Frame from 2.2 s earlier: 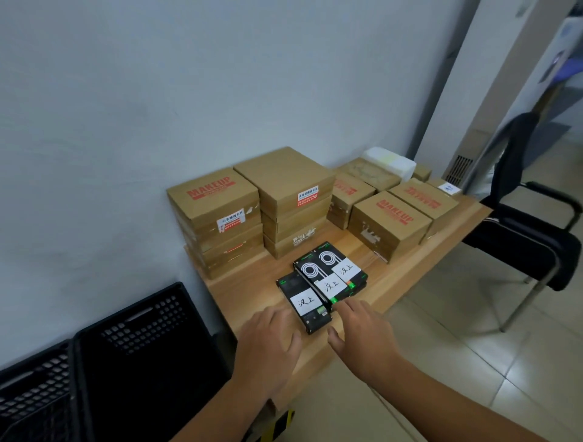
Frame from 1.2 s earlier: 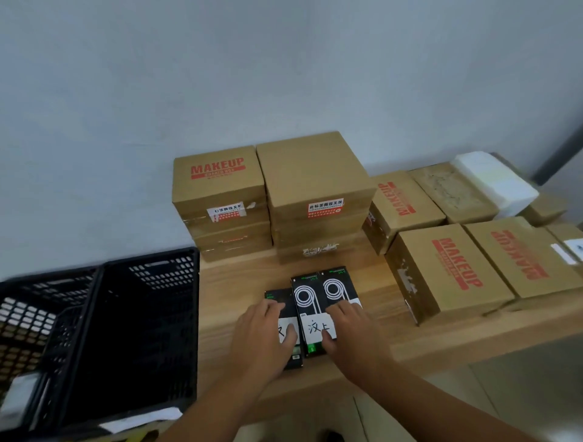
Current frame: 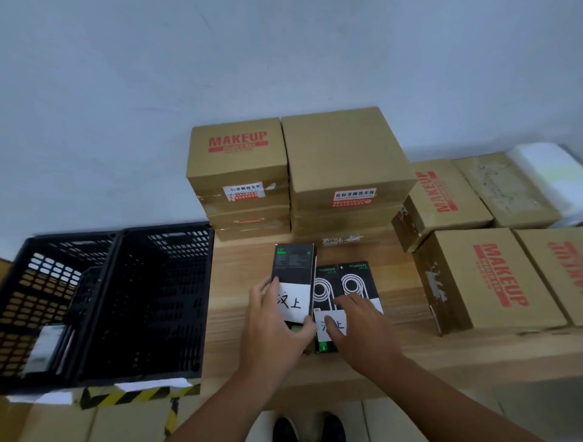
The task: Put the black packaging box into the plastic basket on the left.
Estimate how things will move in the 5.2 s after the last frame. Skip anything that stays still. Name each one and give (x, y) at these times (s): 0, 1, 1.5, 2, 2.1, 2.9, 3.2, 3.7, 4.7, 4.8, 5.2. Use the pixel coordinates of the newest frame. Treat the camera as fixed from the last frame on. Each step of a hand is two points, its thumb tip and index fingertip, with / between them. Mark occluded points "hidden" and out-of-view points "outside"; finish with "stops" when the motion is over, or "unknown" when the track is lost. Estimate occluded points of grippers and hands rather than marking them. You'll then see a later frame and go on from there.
black packaging box with white labels: (293, 284) (325, 286) (303, 295) (213, 345) (180, 361) outside outside outside outside outside outside
left hand: (313, 316)/(284, 275) (318, 289)/(306, 263) (283, 306)/(279, 284) (176, 368)/(173, 345) (146, 386)/(144, 362) outside outside outside outside outside outside
right hand: (325, 313)/(330, 300) (334, 287)/(332, 281) (320, 302)/(320, 285) (227, 352)/(222, 332) (201, 366)/(195, 346) outside outside outside outside outside outside

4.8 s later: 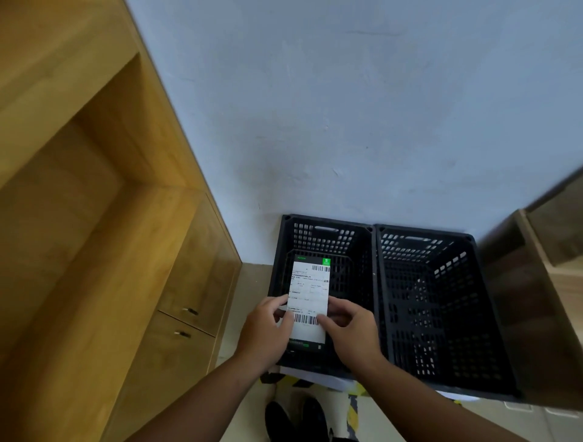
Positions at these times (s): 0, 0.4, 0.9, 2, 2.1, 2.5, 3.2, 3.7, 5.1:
black packaging box with white labels: (309, 303) (300, 307) (286, 318) (284, 324) (283, 324) (290, 321) stops
left hand: (288, 309)/(289, 292) (279, 312)/(280, 298) (263, 313)/(263, 298) (256, 325)/(255, 312) (255, 326)/(254, 312) (295, 332)/(292, 314) (514, 407)/(515, 368) outside outside
right hand: (319, 318)/(320, 299) (310, 324)/(311, 304) (294, 330)/(298, 320) (284, 335)/(286, 326) (285, 332)/(289, 322) (319, 328)/(326, 316) (535, 416)/(547, 397) outside outside

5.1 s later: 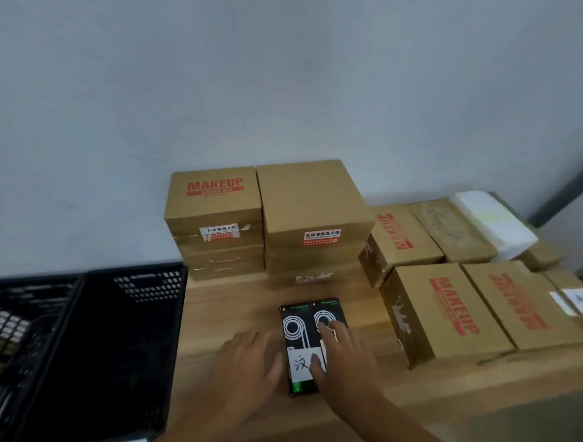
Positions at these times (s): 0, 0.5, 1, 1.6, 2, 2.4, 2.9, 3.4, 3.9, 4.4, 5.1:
black packaging box with cable picture: (300, 346) (300, 346) (300, 346) (301, 344) (296, 342) (302, 318) (316, 319) (328, 316) (331, 311) (296, 331) (154, 396)
left hand: (280, 353)/(278, 337) (318, 348)/(299, 321) (323, 345)/(285, 320) (323, 352)/(283, 325) (318, 358)/(277, 326) (333, 334)/(278, 297) (333, 336)/(317, 309) (336, 329)/(330, 309) (317, 327)/(313, 305) (278, 355)/(276, 332) (93, 433)/(105, 406)
right hand: (310, 352)/(318, 315) (342, 357)/(339, 324) (364, 355)/(358, 329) (364, 356)/(362, 333) (358, 350)/(356, 328) (337, 331)/(335, 306) (323, 334)/(310, 342) (341, 324)/(332, 318) (346, 326)/(345, 308) (315, 346)/(312, 322) (160, 420)/(152, 406)

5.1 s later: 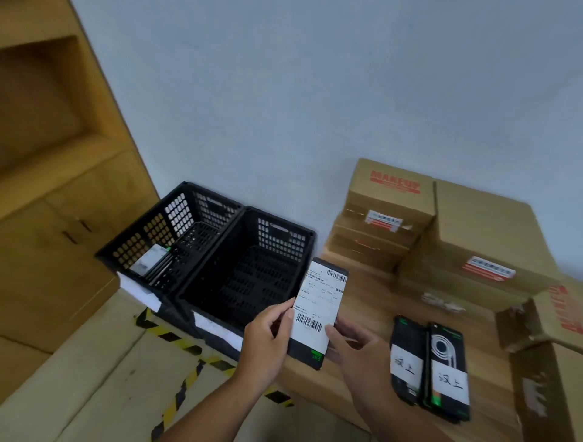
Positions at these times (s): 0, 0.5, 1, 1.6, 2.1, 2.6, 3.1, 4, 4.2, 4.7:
black packaging box with cable picture: (317, 313) (204, 297) (164, 263) (141, 232) (89, 215) (92, 195) (74, 185) (136, 238) (141, 251) (144, 253)
left hand: (285, 310)/(292, 298) (175, 299)/(184, 288) (137, 270)/(144, 259) (116, 240)/(121, 231) (72, 221)/(78, 213) (77, 200)/(83, 194) (65, 192)/(71, 187) (103, 223)/(109, 219) (111, 230)/(117, 229) (109, 236)/(115, 234)
right hand: (321, 330)/(323, 317) (218, 316)/(221, 302) (178, 276)/(178, 263) (150, 244)/(157, 236) (101, 230)/(104, 221) (100, 210)/(105, 201) (83, 203)/(89, 195) (138, 250)/(147, 248) (144, 261)/(152, 260) (138, 268)/(147, 266)

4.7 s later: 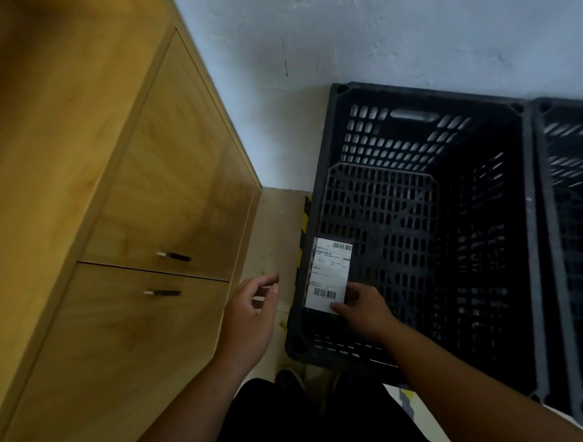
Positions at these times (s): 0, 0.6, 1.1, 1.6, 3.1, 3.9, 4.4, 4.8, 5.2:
left hand: (273, 284)/(280, 274) (364, 357)/(356, 307) unknown
right hand: (334, 310)/(337, 294) (461, 363)/(481, 298) unknown

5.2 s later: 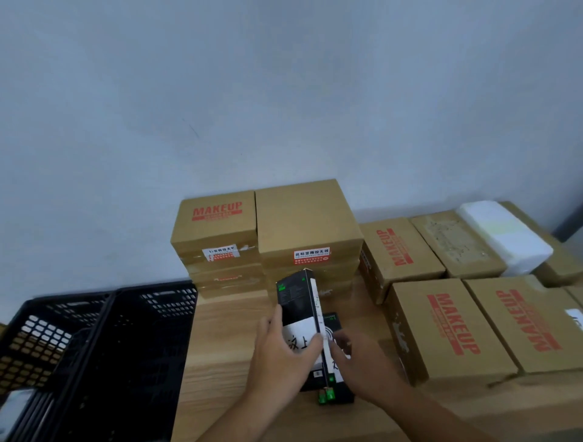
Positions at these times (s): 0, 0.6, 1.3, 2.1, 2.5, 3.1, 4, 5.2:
black packaging box with white labels: (302, 328) (320, 331) (277, 346) (91, 418) outside outside outside (6, 423)
left hand: (321, 332)/(287, 296) (307, 336)/(302, 311) (248, 357)/(249, 338) outside/(41, 424) outside outside outside outside
right hand: (329, 339)/(327, 334) (331, 340)/(325, 340) (293, 363)/(289, 350) (98, 441)/(99, 423) outside outside outside outside/(4, 427)

